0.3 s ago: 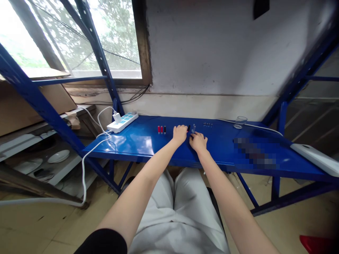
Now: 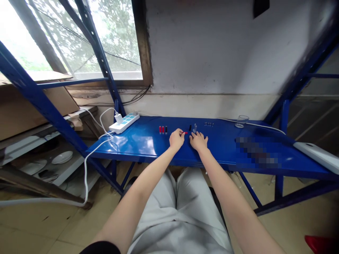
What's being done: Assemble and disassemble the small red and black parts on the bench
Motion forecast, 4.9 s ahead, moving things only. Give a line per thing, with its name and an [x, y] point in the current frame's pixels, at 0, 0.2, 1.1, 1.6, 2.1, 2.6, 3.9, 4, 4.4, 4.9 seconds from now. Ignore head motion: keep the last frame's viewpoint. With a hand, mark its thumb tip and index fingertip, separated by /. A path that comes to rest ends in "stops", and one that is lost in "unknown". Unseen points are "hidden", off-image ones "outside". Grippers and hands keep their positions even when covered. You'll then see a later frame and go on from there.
small red cap: [185, 133] [184, 133] [181, 132] [180, 133] [181, 132] [186, 133] [189, 135] [191, 135] [191, 131] [174, 131]
small clear tube: [194, 130] [194, 130] [190, 128] [187, 132] [187, 132] [190, 133] hidden hidden hidden hidden
left hand: [184, 133]/[184, 132] [182, 133]/[181, 133] [179, 133]/[179, 132] [178, 132]/[178, 131] [178, 133]/[178, 132] [183, 135]/[184, 133] [188, 136]/[188, 135] [189, 136]/[190, 136] [189, 130]/[189, 130] [174, 127]/[175, 128]

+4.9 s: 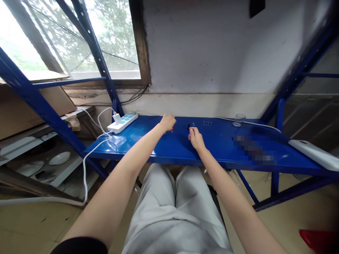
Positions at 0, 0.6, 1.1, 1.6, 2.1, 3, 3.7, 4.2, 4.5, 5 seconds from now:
small black cap: [189, 126] [189, 126] [189, 126] [189, 126] [189, 126] [189, 126] [183, 132] [178, 132] [176, 131] [179, 130]
small clear tube: [193, 124] [193, 124] [193, 124] [193, 124] [193, 124] [193, 124] [187, 127] [183, 129] stops
left hand: [173, 127]/[174, 128] [168, 127]/[169, 128] [166, 125]/[168, 127] [166, 125]/[168, 127] [176, 122]/[179, 120] [176, 134]/[179, 133] [180, 136]/[183, 127] [178, 134]/[178, 133] [175, 131]/[176, 130] [176, 132]/[177, 130]
right hand: [191, 129]/[188, 129] [191, 130]/[188, 129] [190, 130]/[188, 130] [190, 130]/[188, 130] [190, 130]/[189, 131] [185, 129]/[191, 129] [184, 132]/[183, 132] [181, 134]/[179, 133] [184, 133]/[182, 132] [186, 133]/[184, 131]

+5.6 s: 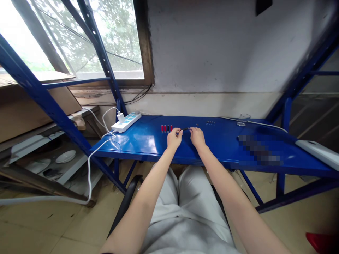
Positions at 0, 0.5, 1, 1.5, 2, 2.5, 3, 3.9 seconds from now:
small black cap: [185, 130] [185, 131] [185, 132] [183, 127] [176, 128] stops
small clear tube: hidden hidden hidden [183, 131] [180, 130] [178, 130] [175, 130] hidden
left hand: [182, 131]/[182, 131] [182, 133]/[182, 132] [183, 133]/[182, 132] [172, 127]/[173, 128] [163, 130]/[166, 129] [164, 129]/[167, 129] [179, 132]/[181, 136] [177, 131]/[179, 135]
right hand: [191, 130]/[189, 129] [188, 132]/[185, 127] [186, 133]/[185, 128] [182, 130]/[183, 129] [175, 132]/[176, 131] [177, 132]/[178, 131] [190, 130]/[188, 132] [187, 132]/[186, 135]

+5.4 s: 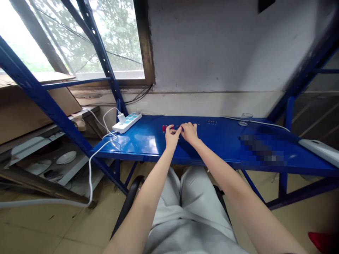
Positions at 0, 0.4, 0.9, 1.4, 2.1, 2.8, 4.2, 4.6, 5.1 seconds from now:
small black cap: [181, 128] [183, 130] [189, 131] [189, 133] [188, 133] [189, 132] [183, 131] [186, 134] [184, 136]
left hand: [181, 128]/[175, 126] [181, 130]/[180, 129] [186, 132]/[186, 130] [187, 132]/[186, 134] [185, 130]/[184, 138] [186, 131]/[186, 134] [181, 127]/[181, 132] [185, 130]/[183, 134] [183, 130]/[184, 131]
right hand: [181, 129]/[180, 129] [187, 131]/[185, 130] [194, 128]/[191, 133] [194, 128]/[190, 134] [192, 128]/[189, 135] [193, 128]/[190, 135] [193, 127]/[192, 135] [191, 128]/[191, 132] [185, 131]/[186, 136]

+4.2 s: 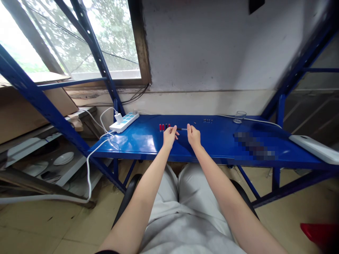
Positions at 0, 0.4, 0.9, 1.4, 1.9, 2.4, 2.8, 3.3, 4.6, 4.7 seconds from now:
small black cap: [179, 129] [181, 132] [179, 134] [179, 134] [180, 133] [190, 125] stops
small clear tube: [184, 129] [181, 126] [178, 127] [180, 126] [181, 129] [193, 123] hidden hidden [193, 124] [193, 124]
left hand: [176, 126]/[177, 131] [181, 128]/[179, 132] [179, 128]/[180, 130] [179, 129]/[181, 128] [179, 129]/[181, 129] [178, 129]/[182, 132] [181, 130]/[183, 134] [181, 130]/[183, 135] [162, 127]/[166, 129] [162, 127]/[166, 130]
right hand: [188, 125]/[188, 133] [186, 126]/[186, 130] [181, 129]/[182, 134] [181, 130]/[180, 133] [179, 133]/[180, 135] [189, 125]/[190, 126] [191, 124]/[192, 125] [191, 126]/[191, 126] [172, 132]/[171, 126] [170, 132]/[170, 126]

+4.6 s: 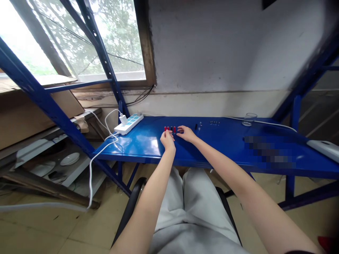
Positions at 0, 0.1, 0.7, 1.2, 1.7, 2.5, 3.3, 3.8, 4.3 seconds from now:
small red cap: [174, 129] [174, 129] [175, 130] [182, 126] [188, 130] [189, 131] [189, 132] [188, 132] [183, 131]
small clear tube: hidden hidden hidden [181, 130] hidden hidden hidden [192, 131] [193, 129]
left hand: [167, 130]/[172, 132] [167, 130]/[171, 132] [168, 130]/[172, 132] [172, 129]/[176, 133] [187, 133]/[185, 126] [186, 132]/[186, 130] [188, 133]/[187, 131] [183, 129]/[185, 135] [180, 128]/[182, 134]
right hand: [177, 134]/[177, 128] [176, 135]/[175, 129] [174, 134]/[173, 129] [181, 131]/[179, 128] [191, 131]/[186, 127] [195, 128]/[192, 128] [194, 128]/[195, 135] [195, 127]/[196, 135] [200, 126]/[200, 135]

